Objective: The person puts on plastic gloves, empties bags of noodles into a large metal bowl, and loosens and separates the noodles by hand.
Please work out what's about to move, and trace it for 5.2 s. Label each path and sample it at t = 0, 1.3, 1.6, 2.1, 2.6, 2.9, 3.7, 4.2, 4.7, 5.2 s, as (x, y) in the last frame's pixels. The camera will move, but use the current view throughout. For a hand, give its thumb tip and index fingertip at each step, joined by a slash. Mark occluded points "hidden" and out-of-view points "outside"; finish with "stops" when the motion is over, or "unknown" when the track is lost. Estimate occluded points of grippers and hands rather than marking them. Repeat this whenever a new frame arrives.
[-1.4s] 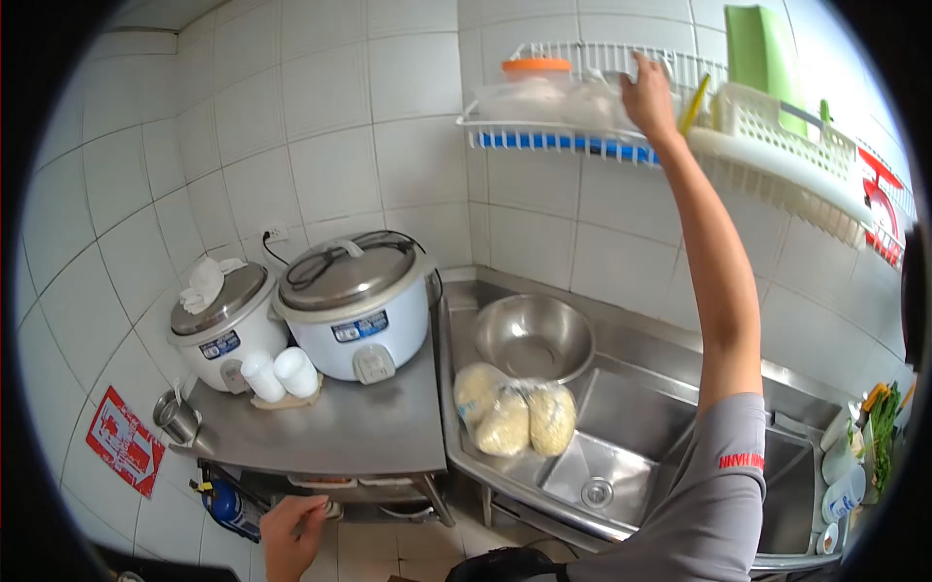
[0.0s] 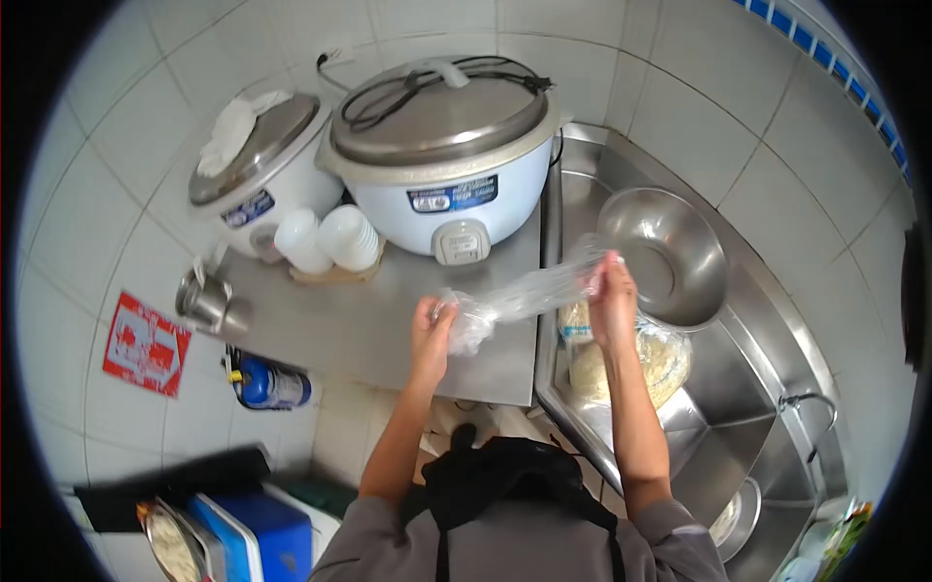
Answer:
left hand: (449, 306)/(443, 303) (437, 314)/(460, 331) (409, 322)/(462, 305) (425, 342)/(494, 335) (533, 388)/(541, 355) (527, 376)/(532, 338) (517, 395)/(525, 367) (485, 342)/(534, 314) (481, 311)/(518, 285) (567, 387)/(565, 382)
right hand: (616, 256)/(601, 274) (509, 326)/(524, 333) (492, 360)/(499, 354) (494, 408)/(507, 403) (533, 419)/(545, 413) (521, 412)/(528, 411) (477, 416)/(474, 407) (515, 411)/(524, 408) (486, 439)/(496, 433) (570, 409)/(569, 401)

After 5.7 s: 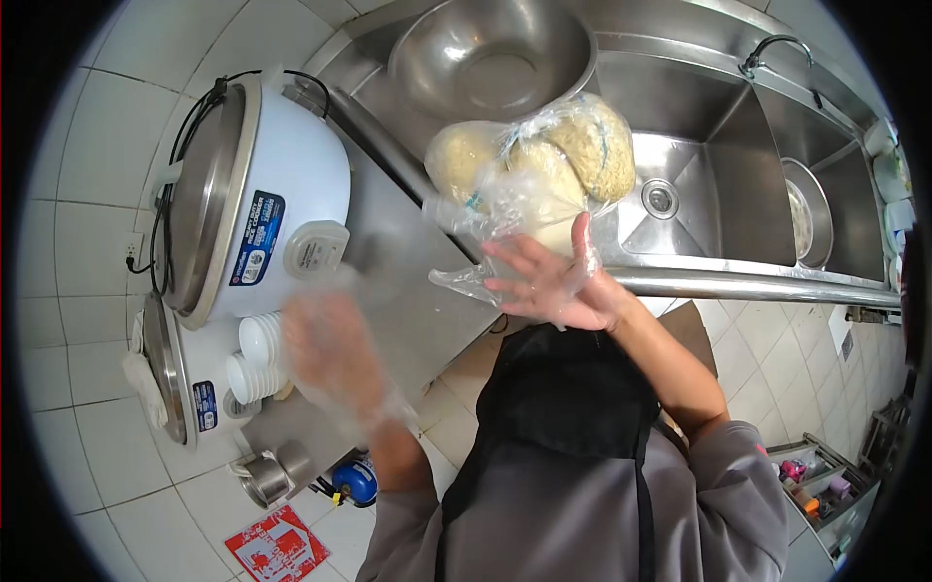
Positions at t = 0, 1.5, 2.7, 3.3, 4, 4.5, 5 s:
left hand: (446, 311)/(419, 284) (601, 364)/(606, 344) (464, 459)/(467, 460) (449, 482)/(461, 481) (474, 401)/(478, 407) (628, 382)/(615, 385) (491, 395)/(494, 384)
right hand: (591, 209)/(496, 239) (626, 231)/(533, 227) (550, 374)/(557, 359) (561, 384)/(564, 373) (651, 470)/(658, 467) (620, 504)/(619, 507) (630, 462)/(629, 470)

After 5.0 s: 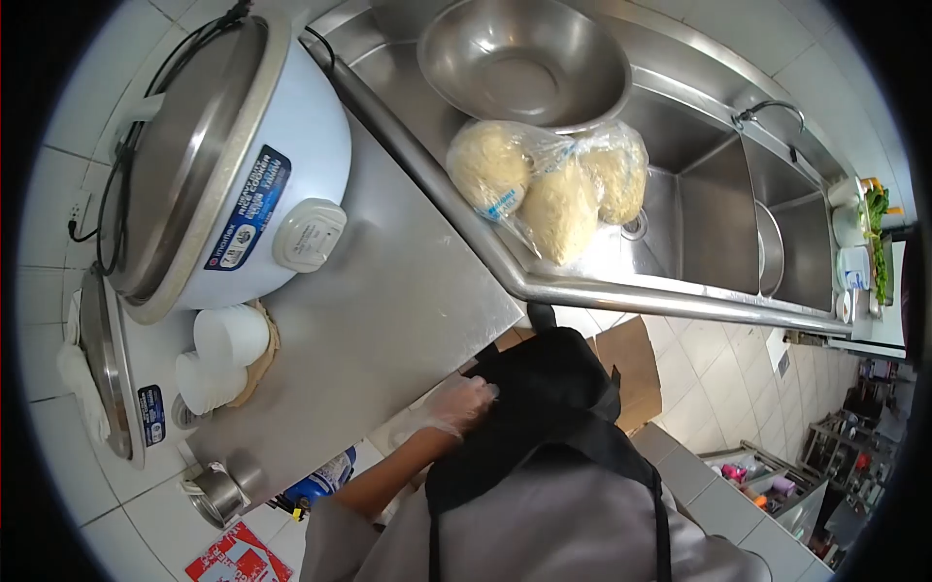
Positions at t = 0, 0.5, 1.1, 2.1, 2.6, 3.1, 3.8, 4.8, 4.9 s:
large clear bag of noodle packets: (550, 185) (550, 185) (567, 191) (578, 196) (562, 189) (573, 193) (573, 176) (563, 184) (564, 185)
left hand: (492, 406)/(495, 394) (521, 328)/(530, 306) (586, 154)/(588, 135) (574, 171)/(568, 166) (553, 169)/(555, 161) (550, 180)/(579, 163) (570, 219)/(570, 205) (618, 255)/(611, 251) (622, 248)/(617, 246)
right hand: (621, 463)/(618, 470) (611, 145)/(609, 120) (627, 159)/(620, 130) (641, 174)/(633, 164) (592, 165)/(590, 155) (616, 174)/(612, 164) (621, 206)/(615, 192) (606, 174)/(620, 192) (615, 191)/(621, 195)

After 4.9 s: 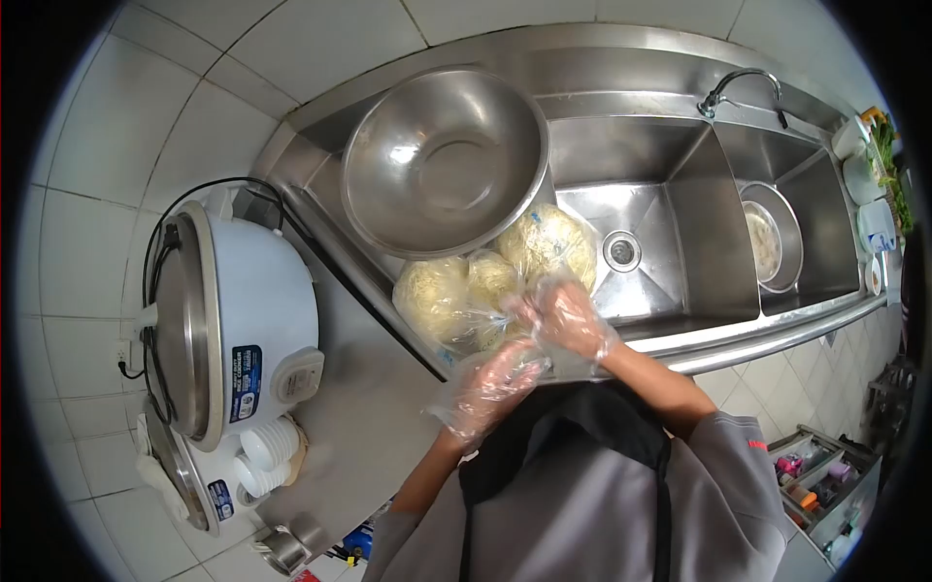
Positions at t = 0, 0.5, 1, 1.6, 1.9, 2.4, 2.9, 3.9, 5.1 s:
large clear bag of noodle packets: (492, 285) (500, 295) (506, 291) (658, 287) (698, 270) (658, 269) (641, 286) (632, 267) (659, 286)
left hand: (527, 365)/(526, 362) (522, 397)/(528, 403) (569, 356)/(558, 326) (668, 380)/(682, 365) (682, 340)/(689, 323) (651, 307)/(642, 311) (622, 280)/(618, 266) (634, 281)/(632, 268) (424, 324)/(415, 292)
right hand: (515, 307)/(528, 303) (545, 270)/(554, 283) (550, 286)/(550, 264) (681, 201)/(676, 184) (729, 222)/(728, 211) (667, 309)/(665, 307) (626, 296)/(632, 292) (632, 309)/(630, 287) (531, 297)/(525, 271)

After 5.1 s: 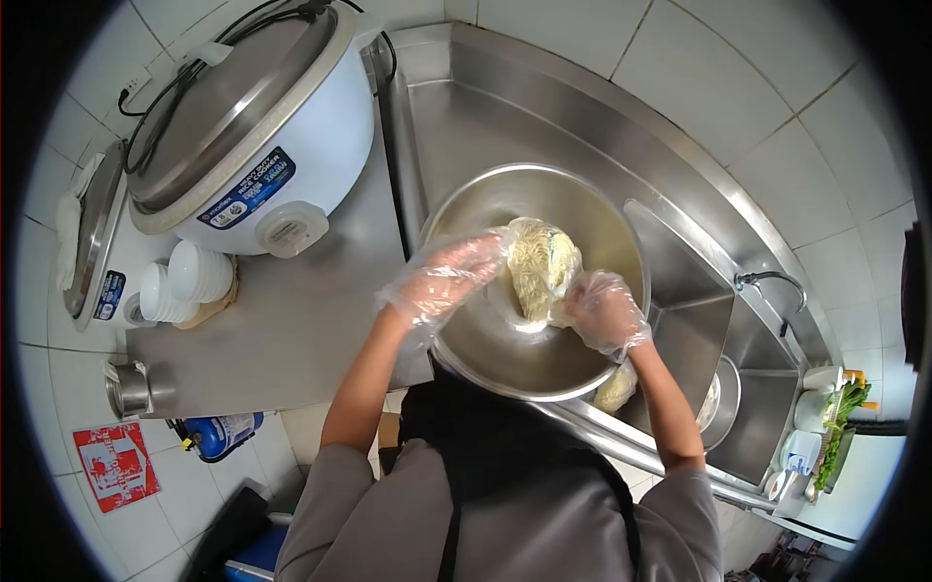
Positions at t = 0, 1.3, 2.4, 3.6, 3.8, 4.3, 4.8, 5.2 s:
small clear plastic noodle bag: (542, 269) (559, 326) (470, 324) (471, 283) (463, 281) (473, 276) (501, 205) (573, 205)
clump of yellow noodles: (539, 272) (501, 344) (529, 294) (538, 294) (541, 289) (524, 259) (569, 237) (572, 268)
left hand: (490, 271)/(499, 240) (521, 308)/(522, 297) (541, 304)/(536, 290) (549, 247)/(549, 221) (513, 264)/(526, 240) (495, 267)/(490, 247) (547, 195)/(544, 197) (553, 245)/(546, 209)
right hand: (567, 314)/(573, 292) (546, 299)/(551, 286) (549, 323)/(548, 300) (565, 245)/(572, 258) (562, 267)/(571, 258) (549, 287)/(552, 284) (608, 213)/(608, 196) (735, 262)/(724, 250)

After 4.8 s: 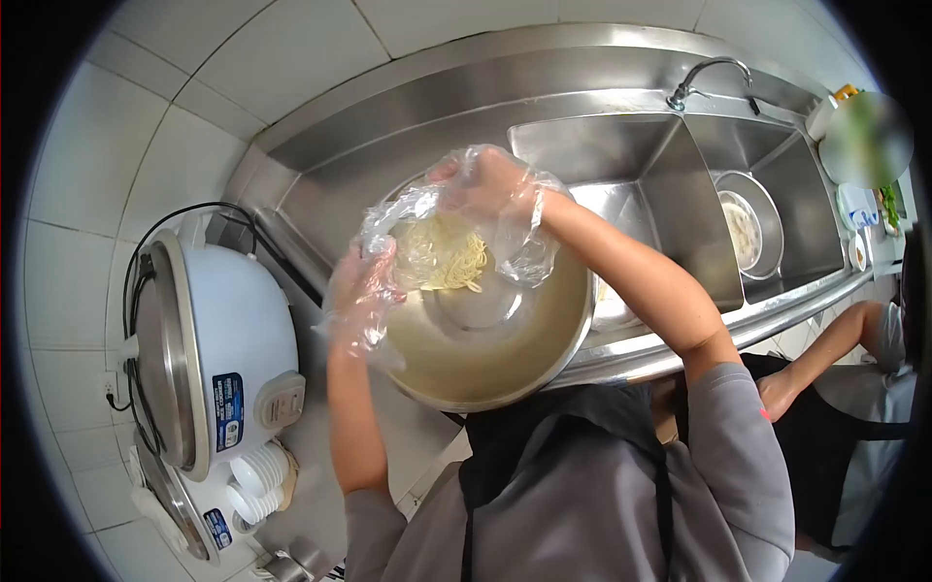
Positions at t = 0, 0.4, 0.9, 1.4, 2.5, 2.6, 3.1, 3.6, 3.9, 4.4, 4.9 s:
small clear plastic noodle bag: (425, 226) (474, 175) (583, 218) (617, 205) stops
clump of yellow noodles: (437, 255) (495, 250) (488, 246) (455, 262) (493, 277) (473, 271) (499, 220) (480, 235) (468, 220) (492, 211) (492, 211)
left hand: (383, 245)/(390, 241) (455, 251)/(430, 222) (458, 248)/(441, 213) (423, 281)/(400, 260) (444, 298)/(422, 267) (479, 307)/(454, 266) (423, 215)/(406, 197) (427, 258)/(402, 238) (472, 238)/(413, 203) (369, 202)/(358, 194) (532, 232)/(506, 211)
right hand: (446, 204)/(441, 182) (584, 142)/(569, 135) (631, 188)/(633, 164) (490, 236)/(481, 203) (508, 242)/(483, 209) (505, 258)/(493, 229) (497, 186)/(482, 164) (504, 241)/(499, 206) (489, 205)/(474, 189) (437, 294)/(441, 285) (480, 157)/(464, 137)

